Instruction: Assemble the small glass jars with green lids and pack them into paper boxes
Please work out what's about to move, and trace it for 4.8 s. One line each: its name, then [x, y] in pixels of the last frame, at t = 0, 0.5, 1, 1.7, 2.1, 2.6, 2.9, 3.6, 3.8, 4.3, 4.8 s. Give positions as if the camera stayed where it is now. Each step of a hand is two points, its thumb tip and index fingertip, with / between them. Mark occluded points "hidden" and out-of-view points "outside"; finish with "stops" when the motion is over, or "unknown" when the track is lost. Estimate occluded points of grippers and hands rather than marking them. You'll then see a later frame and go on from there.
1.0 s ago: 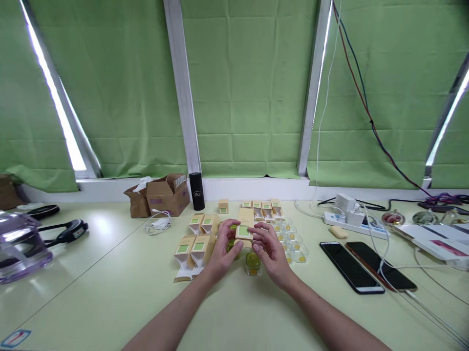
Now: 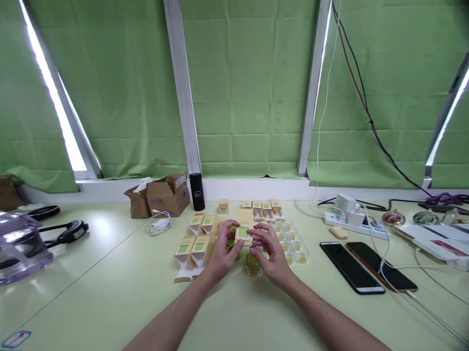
small kraft paper box with green label: [245, 230] [245, 230] [245, 230] [245, 229] [249, 222] [232, 222] [232, 225] [233, 251] [240, 259] [250, 263] [251, 263]
small glass jar with green lid: [252, 265] [252, 265] [252, 265] [252, 265] [252, 265] [252, 265] [252, 264] [256, 248] [262, 233] [268, 225] [265, 225]
left hand: [243, 239]/[239, 226] [246, 243]/[240, 226] [246, 241]/[241, 227] [244, 239]/[240, 228] [243, 240]/[240, 220] [237, 233]/[230, 222] [233, 227]/[227, 217] [229, 258]/[230, 236] [235, 263]/[235, 241] [245, 273]/[245, 243] [247, 260]/[253, 261]
right hand: [251, 247]/[248, 233] [252, 243]/[249, 231] [252, 242]/[248, 233] [253, 241]/[247, 233] [249, 247]/[244, 234] [249, 260]/[240, 239] [254, 251]/[253, 247] [258, 254]/[257, 247] [262, 236]/[261, 225] [267, 225]/[268, 215] [269, 227]/[269, 216]

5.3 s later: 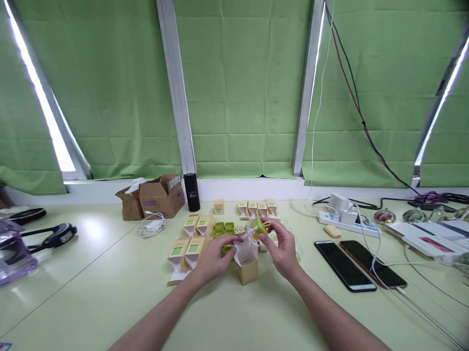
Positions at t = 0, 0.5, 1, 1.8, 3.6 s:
small glass jar with green lid: [256, 230] [245, 241] [248, 242] [244, 258] [244, 263]
left hand: [236, 248]/[243, 243] [228, 256]/[237, 241] [228, 257]/[236, 234] [230, 256]/[238, 232] [231, 251]/[240, 233]
right hand: [261, 233]/[260, 220] [248, 245]/[245, 234] [250, 246]/[245, 238] [248, 266]/[246, 254] unknown

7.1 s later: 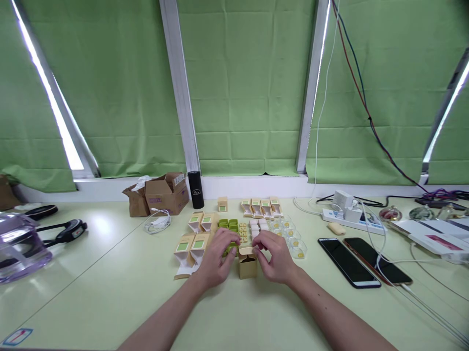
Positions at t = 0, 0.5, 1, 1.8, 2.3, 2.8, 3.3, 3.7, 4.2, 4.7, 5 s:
small kraft paper box with green label: [248, 263] [248, 264] [248, 264] [248, 263] [247, 263] [248, 260] [248, 260] [250, 260] [251, 259] [245, 224] [228, 200]
left hand: [237, 249]/[241, 249] [239, 257]/[242, 258] [240, 261]/[242, 264] [240, 262]/[241, 269] [230, 248]/[239, 250] [230, 249]/[242, 243] [233, 252]/[239, 258] [234, 250]/[240, 251] [250, 265]/[259, 245] [245, 233]/[252, 217] [226, 201]/[231, 192]
right hand: [255, 251]/[254, 251] [255, 258]/[253, 260] [257, 261]/[255, 263] [257, 264]/[259, 266] [261, 261]/[252, 250] [259, 262]/[251, 252] [263, 254]/[253, 244] [267, 246]/[259, 237] [266, 245]/[260, 235] [265, 246]/[258, 234] [262, 248]/[255, 238]

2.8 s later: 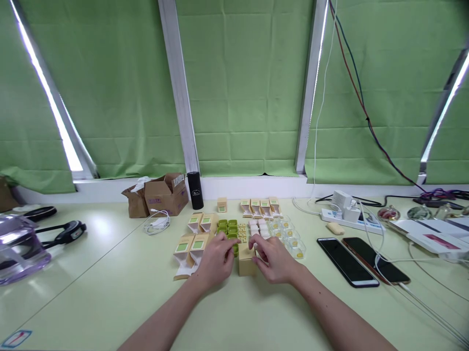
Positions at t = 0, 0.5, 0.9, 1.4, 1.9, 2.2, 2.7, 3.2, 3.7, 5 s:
small kraft paper box with green label: [247, 260] [248, 260] [249, 260] [250, 259] [244, 225] [227, 201] [224, 210] stops
left hand: [229, 249]/[241, 243] [232, 253]/[238, 258] [233, 250]/[239, 251] [249, 265]/[258, 245] [244, 233]/[251, 218] [225, 202]/[230, 193] [222, 209]/[226, 203] [221, 214]/[225, 207] [227, 219]/[225, 212] [224, 216]/[227, 211]
right hand: [258, 262]/[250, 252] [262, 254]/[252, 244] [266, 246]/[258, 237] [265, 245]/[259, 235] [264, 246]/[257, 235] [261, 249]/[254, 238] [254, 250]/[250, 241] [252, 252]/[248, 241] [251, 254]/[246, 243] [248, 265]/[247, 266]

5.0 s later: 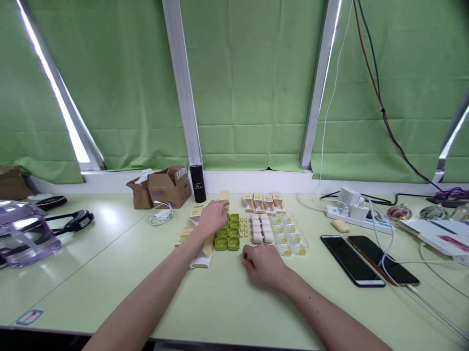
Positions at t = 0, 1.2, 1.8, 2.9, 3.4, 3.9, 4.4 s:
green square lid: [233, 245] [237, 246] [243, 243] [245, 235] stops
left hand: [225, 209]/[228, 205] [231, 251]/[231, 257] [240, 249]/[237, 256] [240, 242]/[242, 229] [241, 241]/[241, 229] [239, 240]/[239, 236] [240, 241]/[241, 228]
right hand: [248, 259]/[247, 260] [251, 255]/[248, 252] [249, 251]/[246, 237] [250, 244]/[247, 226] [251, 243]/[244, 234] [251, 231]/[249, 234] [252, 228]/[250, 239]

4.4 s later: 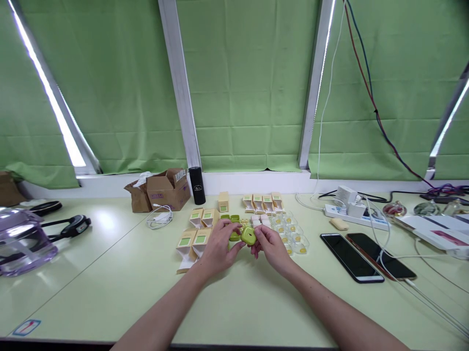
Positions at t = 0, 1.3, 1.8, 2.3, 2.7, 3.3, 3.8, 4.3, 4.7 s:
green square lid: [248, 236] [248, 240] [234, 224] [232, 226] [233, 228] [232, 227] [235, 229] [238, 232] [241, 234]
small gold ring insert: [247, 235] [247, 235] [247, 235] [247, 235] [247, 235] [246, 234] [246, 234] [258, 230] [252, 233]
left hand: [242, 241]/[243, 228] [247, 249]/[252, 231] [239, 232]/[234, 218] [239, 235]/[231, 220] [239, 237]/[232, 221] [238, 235]/[232, 220] [236, 237]/[236, 221] [240, 242]/[241, 226] [241, 244]/[242, 227]
right hand: [254, 228]/[252, 239] [252, 234]/[248, 234] [255, 237]/[251, 239] [248, 250]/[246, 246] [246, 249]/[246, 245] [253, 248]/[247, 252] [249, 233]/[247, 232] [259, 223]/[257, 234] [254, 230]/[253, 230]

